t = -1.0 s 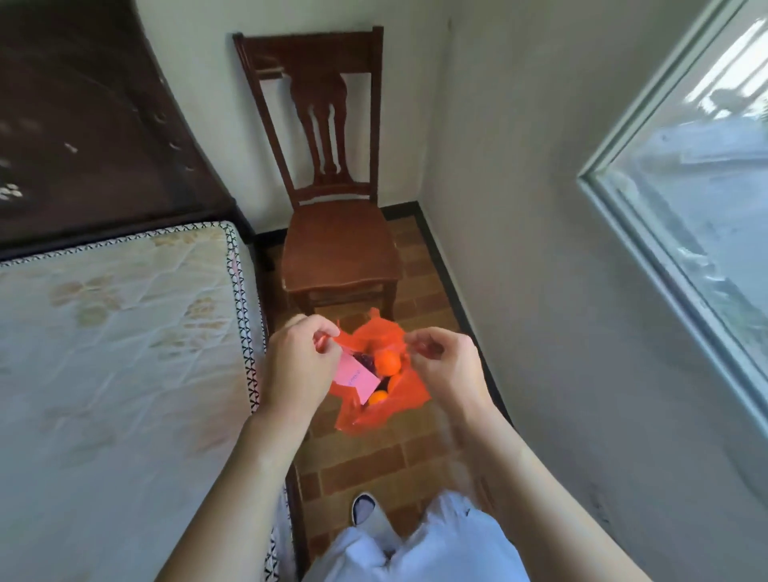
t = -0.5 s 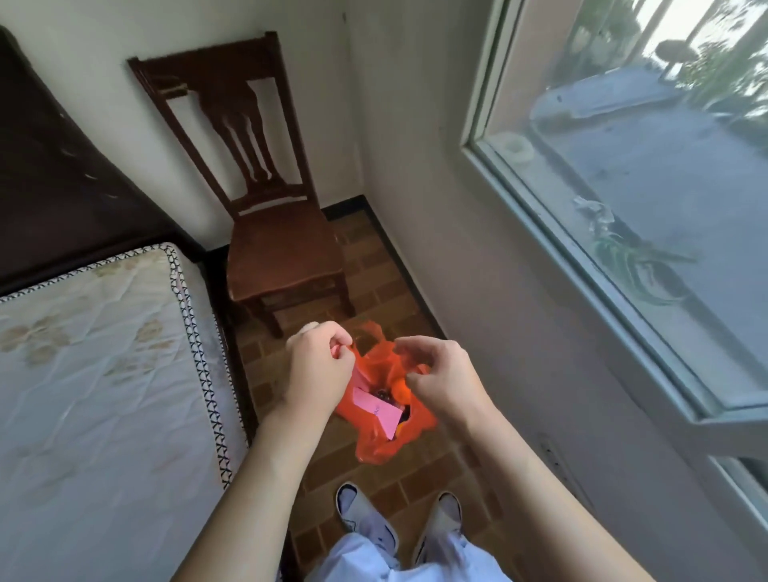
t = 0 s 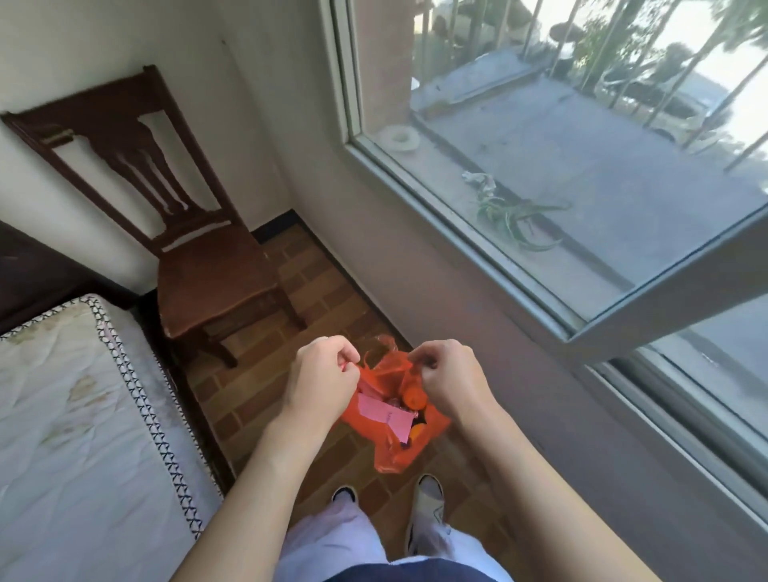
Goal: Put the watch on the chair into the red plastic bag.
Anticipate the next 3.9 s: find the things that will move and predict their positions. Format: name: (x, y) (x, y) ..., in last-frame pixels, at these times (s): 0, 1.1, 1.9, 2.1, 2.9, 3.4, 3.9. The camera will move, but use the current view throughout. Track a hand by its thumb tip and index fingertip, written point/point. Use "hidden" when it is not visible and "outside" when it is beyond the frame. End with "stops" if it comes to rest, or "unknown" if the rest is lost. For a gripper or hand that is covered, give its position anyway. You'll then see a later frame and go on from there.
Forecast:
red plastic bag with contents: (392, 408) (508, 552) outside outside outside outside outside
left hand: (340, 363)/(356, 359) (486, 430)/(503, 432) outside outside outside outside outside
right hand: (430, 364)/(405, 360) (626, 544)/(632, 577) outside outside outside outside outside

